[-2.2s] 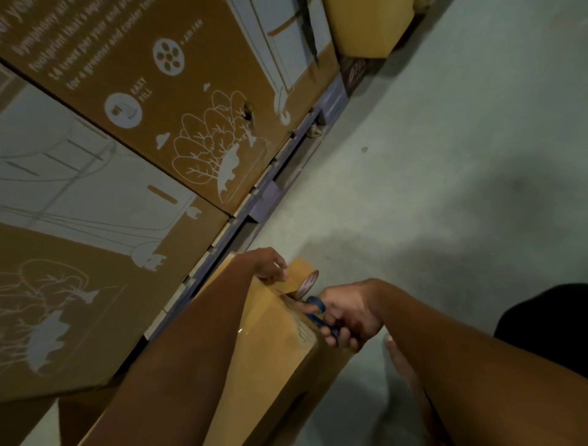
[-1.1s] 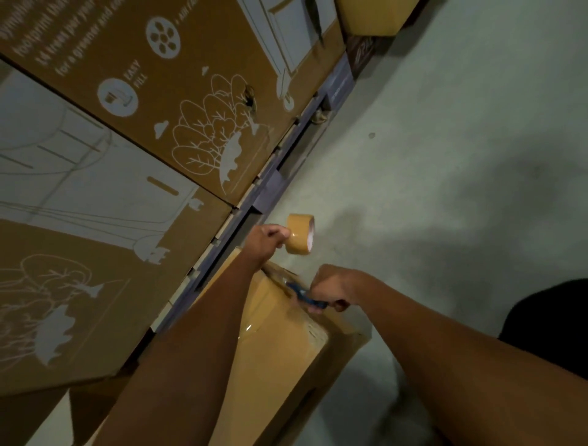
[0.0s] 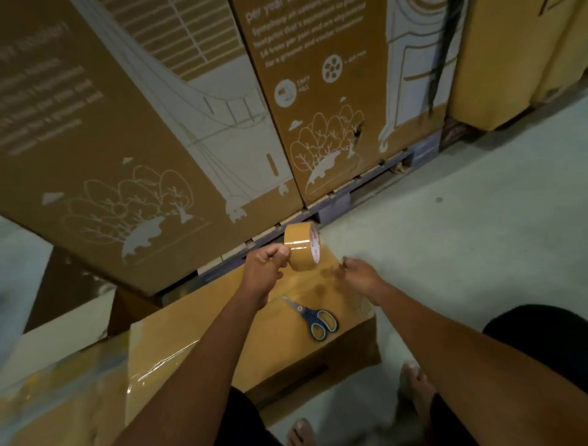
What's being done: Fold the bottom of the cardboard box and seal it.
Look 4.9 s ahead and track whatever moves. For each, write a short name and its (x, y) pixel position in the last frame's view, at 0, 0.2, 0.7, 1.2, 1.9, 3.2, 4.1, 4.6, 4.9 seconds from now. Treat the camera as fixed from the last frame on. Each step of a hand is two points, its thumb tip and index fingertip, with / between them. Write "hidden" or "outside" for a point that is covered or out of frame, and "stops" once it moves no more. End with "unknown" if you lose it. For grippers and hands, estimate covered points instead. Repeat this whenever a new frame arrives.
brown packing tape roll: (302, 246) (301, 240) (343, 258) (345, 251) (346, 255) (361, 296) (360, 300) (378, 330) (389, 369)
left hand: (286, 249)/(294, 253) (285, 244)/(293, 248) (310, 246)/(319, 246) (295, 254)/(324, 270) (305, 248)/(305, 247) (308, 224)/(311, 225) (337, 234)/(320, 246) (330, 234)/(312, 230) (329, 235)/(312, 228)
right hand: (330, 262)/(342, 257) (331, 263)/(339, 255) (361, 255)/(354, 239) (360, 250)/(357, 234) (344, 270)/(360, 250) (352, 284)/(358, 284) (342, 279)/(349, 274) (375, 327)/(381, 315) (383, 369)/(394, 361)

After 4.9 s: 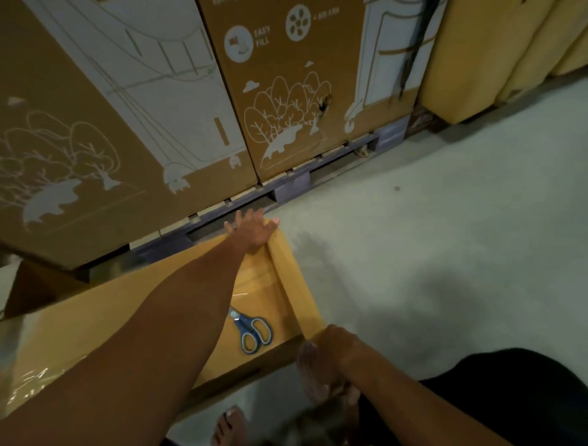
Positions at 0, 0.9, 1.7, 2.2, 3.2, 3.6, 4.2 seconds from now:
brown packing tape roll: (316, 370) (340, 406) (309, 370) stops
blue-handled scissors: (247, 327) (247, 327) (247, 327) (247, 327) (238, 360) (308, 354) (360, 373)
left hand: (276, 219)/(260, 210) (269, 216)/(271, 215) (264, 220)/(275, 226) (264, 224)/(271, 228) (219, 328)/(209, 312) (289, 327)/(285, 327) (310, 375)/(298, 363)
right hand: (310, 371)/(323, 360) (334, 393)/(344, 370) (298, 308)/(310, 298) (277, 252)/(280, 251) (291, 333)/(294, 314) (315, 361)/(338, 379) (378, 383)/(387, 380)

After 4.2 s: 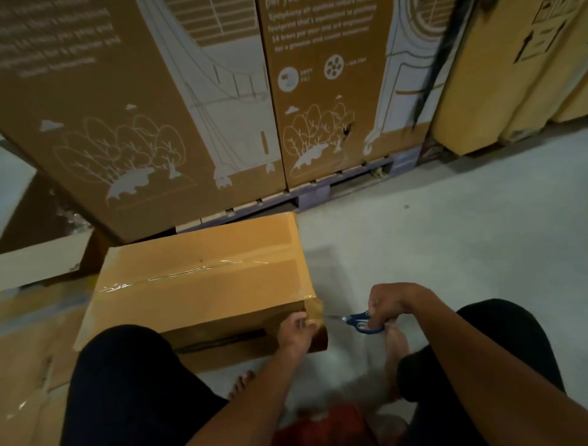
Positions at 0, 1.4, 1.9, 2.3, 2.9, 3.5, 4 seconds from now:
brown packing tape roll: (316, 336) (329, 354) (327, 352) (324, 352) (326, 354) (130, 303) (141, 289)
blue-handled scissors: (360, 321) (350, 303) (349, 304) (343, 302) (342, 250) (255, 277) (239, 292)
left hand: (321, 326)/(311, 319) (326, 328)/(327, 334) (328, 326)/(327, 338) (326, 329)/(325, 336) (341, 338)/(333, 348) (192, 253)/(204, 259) (197, 262)/(198, 259)
right hand: (373, 328)/(380, 324) (354, 311)/(369, 307) (349, 311)/(364, 310) (343, 305)/(355, 308) (340, 255)/(362, 269) (258, 278)/(266, 291) (249, 294)/(242, 300)

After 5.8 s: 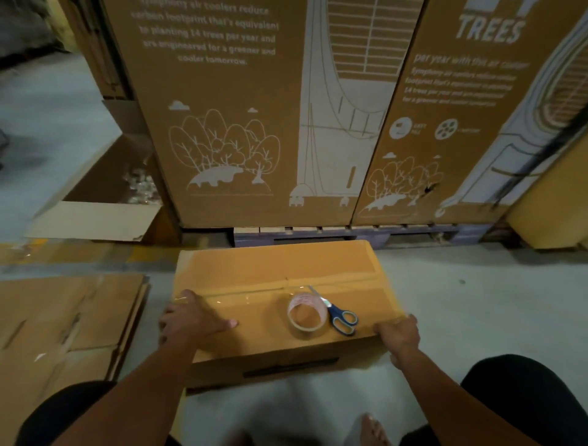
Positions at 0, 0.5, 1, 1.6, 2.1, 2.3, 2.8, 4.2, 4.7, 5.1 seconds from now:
brown packing tape roll: (307, 314) (307, 314) (375, 311) (309, 445) (191, 363) (159, 365) (203, 375) (222, 366) (258, 407) (281, 439)
taped brown cardboard box: (287, 305) (310, 299) (317, 303) (326, 298) stops
left hand: (236, 325)/(185, 295) (270, 340)/(228, 309) (250, 336)/(225, 301) (279, 302)/(277, 301) (219, 273)/(221, 275) (204, 270)/(204, 271) (213, 279)/(212, 276) (221, 290)/(213, 279) stops
right hand: (373, 329)/(398, 325) (356, 313)/(367, 293) (356, 317)/(361, 304) (290, 347)/(296, 354) (233, 334)/(245, 323) (226, 334)/(243, 335) (226, 338)/(244, 344) (218, 333)/(237, 334) (235, 382)/(263, 383) (260, 413)/(276, 422)

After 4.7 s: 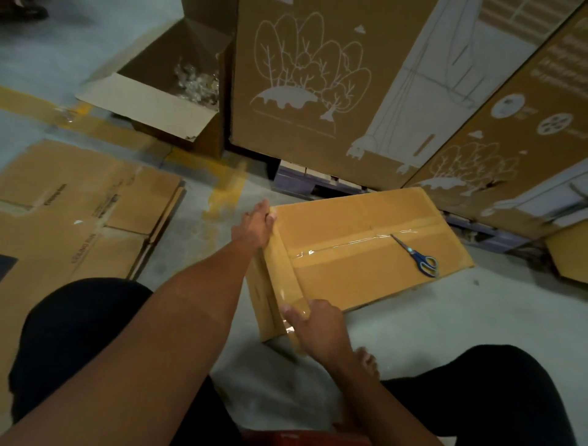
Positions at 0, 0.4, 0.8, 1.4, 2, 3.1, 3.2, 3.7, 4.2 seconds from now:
brown packing tape roll: (298, 329) (303, 359) (310, 353) (309, 357) (317, 355) (317, 355) (317, 355) (317, 355) hidden
blue-handled scissors: (419, 258) (419, 258) (419, 258) (419, 258) (419, 258) (419, 258) (419, 258) (435, 260) (413, 255)
taped brown cardboard box: (358, 255) (358, 255) (358, 255) (358, 255) (358, 255) (357, 250) (360, 244) (365, 257) (370, 249)
left hand: (270, 212)/(266, 205) (271, 213)/(264, 202) (271, 212)/(263, 199) (268, 210)/(272, 207) (270, 210)/(263, 214) (268, 220)/(266, 206) (277, 226)/(268, 203) (352, 263)/(359, 237) (407, 250)/(415, 243)
right hand: (283, 302)/(301, 311) (297, 335)/(305, 346) (303, 329)/(310, 341) (307, 331)/(322, 315) (274, 243)/(277, 240) (308, 312)/(306, 298) (304, 311)/(303, 299) (409, 263)/(418, 247) (431, 261)/(436, 258)

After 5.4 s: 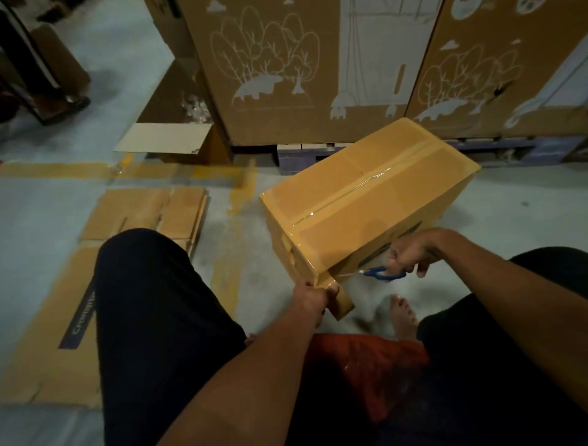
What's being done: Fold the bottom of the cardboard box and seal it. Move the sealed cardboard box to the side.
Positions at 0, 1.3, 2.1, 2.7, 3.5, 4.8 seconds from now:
brown packing tape roll: (338, 302) (345, 321) (324, 229) (226, 214) (224, 269) (217, 259)
blue-handled scissors: (375, 273) (361, 275) (336, 209) (225, 201) (224, 262) (220, 256)
left hand: (339, 286)/(323, 285) (349, 297)/(338, 296) (313, 217)/(313, 216) (197, 210)/(211, 210) (212, 281)/(212, 278) (242, 226)/(243, 225)
right hand: (388, 274)/(402, 269) (363, 272)/(378, 276) (340, 223)/(346, 235) (219, 216)/(248, 194) (219, 270)/(230, 257) (232, 237)/(240, 221)

